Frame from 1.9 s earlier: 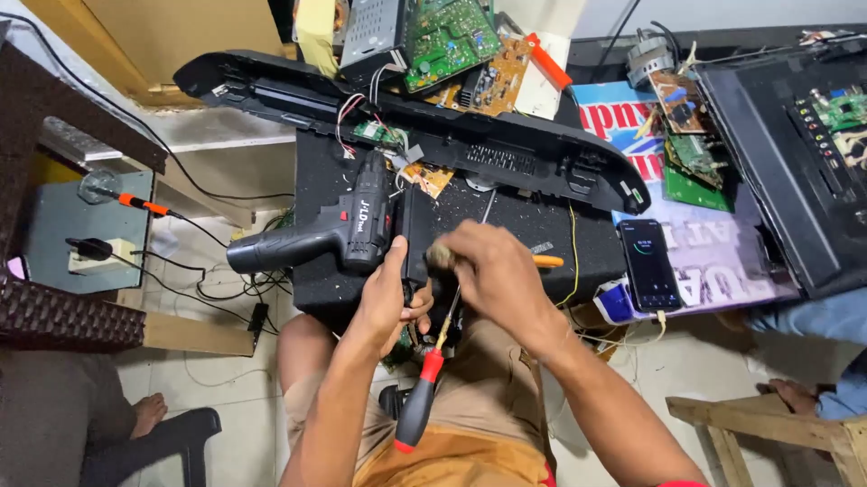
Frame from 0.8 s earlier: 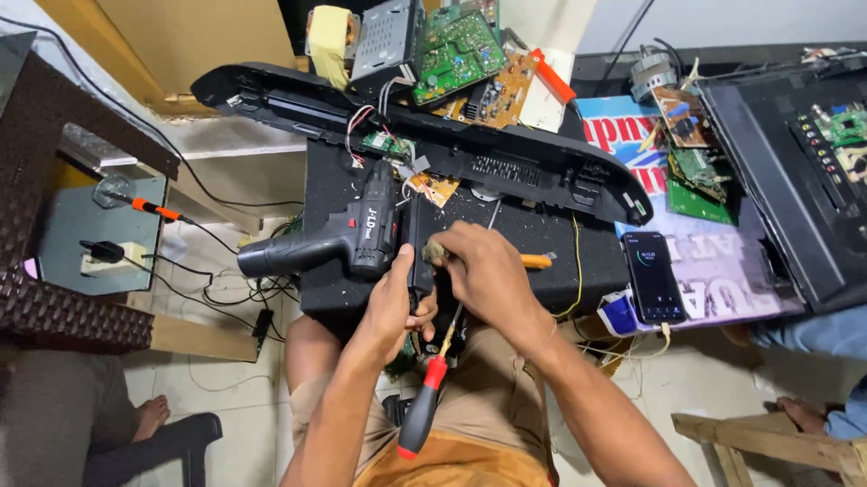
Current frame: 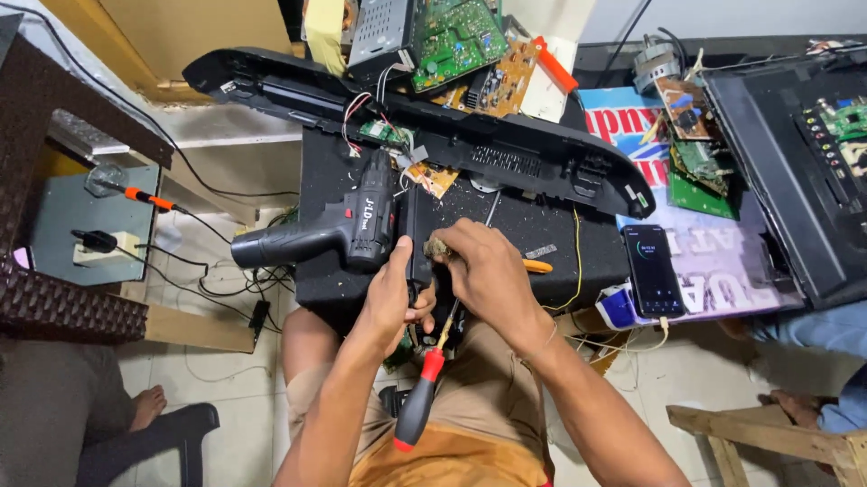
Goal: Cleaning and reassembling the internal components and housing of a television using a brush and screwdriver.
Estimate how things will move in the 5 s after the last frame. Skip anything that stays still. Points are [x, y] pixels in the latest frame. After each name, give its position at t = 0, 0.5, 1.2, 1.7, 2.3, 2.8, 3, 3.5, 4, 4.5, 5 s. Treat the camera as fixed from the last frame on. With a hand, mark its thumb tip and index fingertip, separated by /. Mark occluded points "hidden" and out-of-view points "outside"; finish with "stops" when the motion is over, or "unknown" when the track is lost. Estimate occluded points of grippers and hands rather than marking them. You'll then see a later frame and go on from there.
orange-handled brush: [488, 257] [489, 264] [487, 267] [482, 277] [489, 268] [492, 273] [491, 265] [489, 266] [490, 267] [487, 283] [487, 269]
left hand: [407, 234]/[428, 283] [406, 238]/[438, 273] stops
right hand: [444, 257]/[432, 245] [450, 264]/[429, 254] [461, 269]/[429, 256] [452, 281]/[424, 269] [456, 265]/[429, 256] [457, 277]/[430, 265] [459, 266]/[434, 258] [461, 268]/[433, 256] [454, 272]/[429, 257] [460, 286]/[429, 272] [454, 275]/[437, 254]

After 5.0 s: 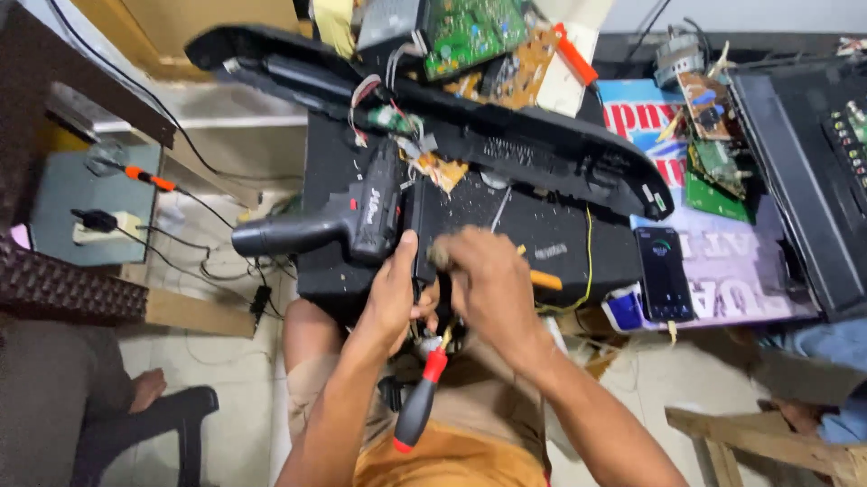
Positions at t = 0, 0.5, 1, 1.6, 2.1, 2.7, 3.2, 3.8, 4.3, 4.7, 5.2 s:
orange-handled brush: [494, 269] [489, 264] [489, 280] [492, 270] [488, 268] [489, 272] [497, 253] [493, 261] [492, 263] [491, 272] [487, 211]
left hand: [413, 230]/[440, 265] [413, 235]/[439, 274] [411, 232]/[438, 266] [412, 234]/[440, 267] [408, 235]/[435, 269] [408, 234]/[433, 269] [410, 236]/[430, 288] [413, 229]/[448, 266] [410, 235]/[445, 258] [410, 234]/[435, 249] [408, 232]/[439, 269]
right hand: [459, 273]/[443, 252] [453, 260]/[435, 248] [459, 278]/[432, 262] [456, 269]/[430, 260] [460, 261]/[435, 261] [462, 278]/[431, 256] [469, 252]/[439, 249] [463, 264]/[438, 250] [457, 269]/[432, 256] [466, 280]/[432, 259] [451, 212]/[433, 204]

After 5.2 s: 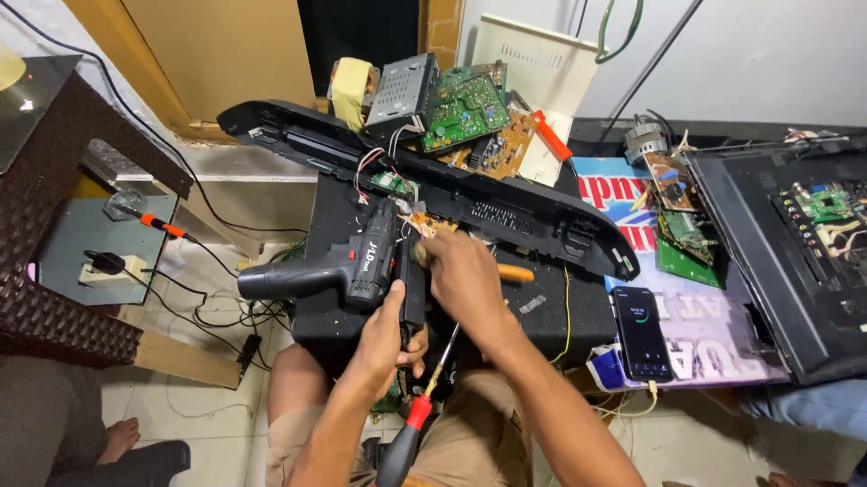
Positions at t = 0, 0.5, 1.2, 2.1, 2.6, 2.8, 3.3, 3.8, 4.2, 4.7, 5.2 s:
orange-handled brush: [473, 264] [473, 266] [470, 265] [471, 296] [469, 306] [472, 279] [469, 287] [470, 297] [468, 248] [476, 272] [472, 309]
right hand: [440, 264]/[424, 256] [441, 264]/[423, 254] [435, 258]/[419, 250] [441, 303]/[418, 289] [438, 313]/[412, 304] [439, 277]/[419, 270] [435, 290]/[413, 279] [439, 305]/[413, 294] [436, 248]/[423, 249] [441, 271]/[423, 258] [439, 309]/[416, 300]

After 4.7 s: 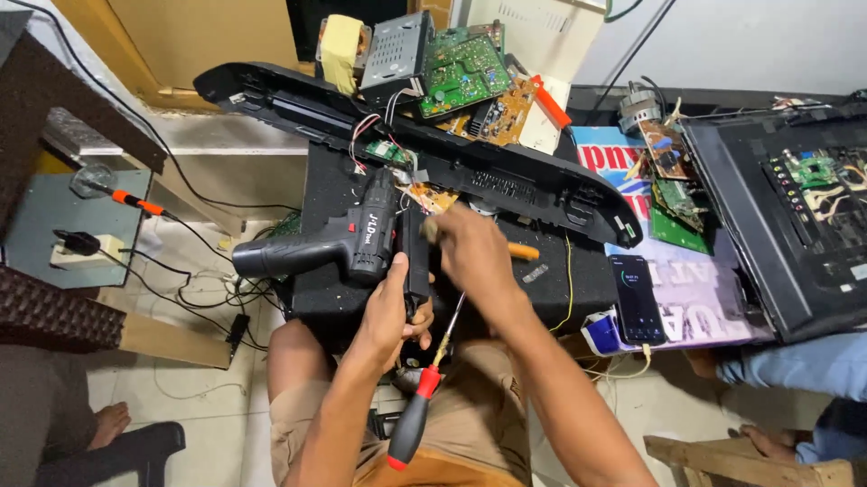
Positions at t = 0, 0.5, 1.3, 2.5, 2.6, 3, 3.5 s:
orange-handled brush: [481, 242] [479, 280] [506, 306] [504, 325] [508, 325] [519, 314] [518, 291]
left hand: [402, 256]/[433, 283] [404, 256]/[438, 284] [401, 255]/[435, 283] [404, 256]/[440, 279] [403, 258]/[441, 274] [395, 267]/[439, 269] [395, 273]/[433, 292]
right hand: [445, 242]/[427, 229] [446, 280]/[422, 272] [492, 287]/[487, 275] [508, 291]/[494, 279] [507, 292]/[497, 279] [517, 279]/[513, 275] [520, 260]/[510, 250]

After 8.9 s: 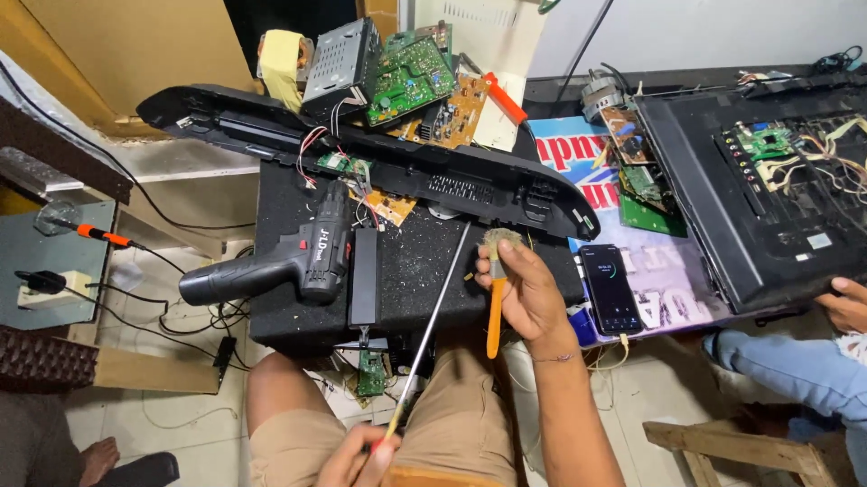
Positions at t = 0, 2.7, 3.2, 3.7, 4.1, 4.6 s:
orange-handled brush: [497, 288] [495, 288] [495, 292] [487, 295] [449, 282] [428, 270]
right hand: [501, 246]/[489, 247] [496, 244]/[489, 251] [496, 245]/[488, 251] [478, 258]/[469, 245] [413, 248]/[416, 249] [381, 236]/[385, 237]

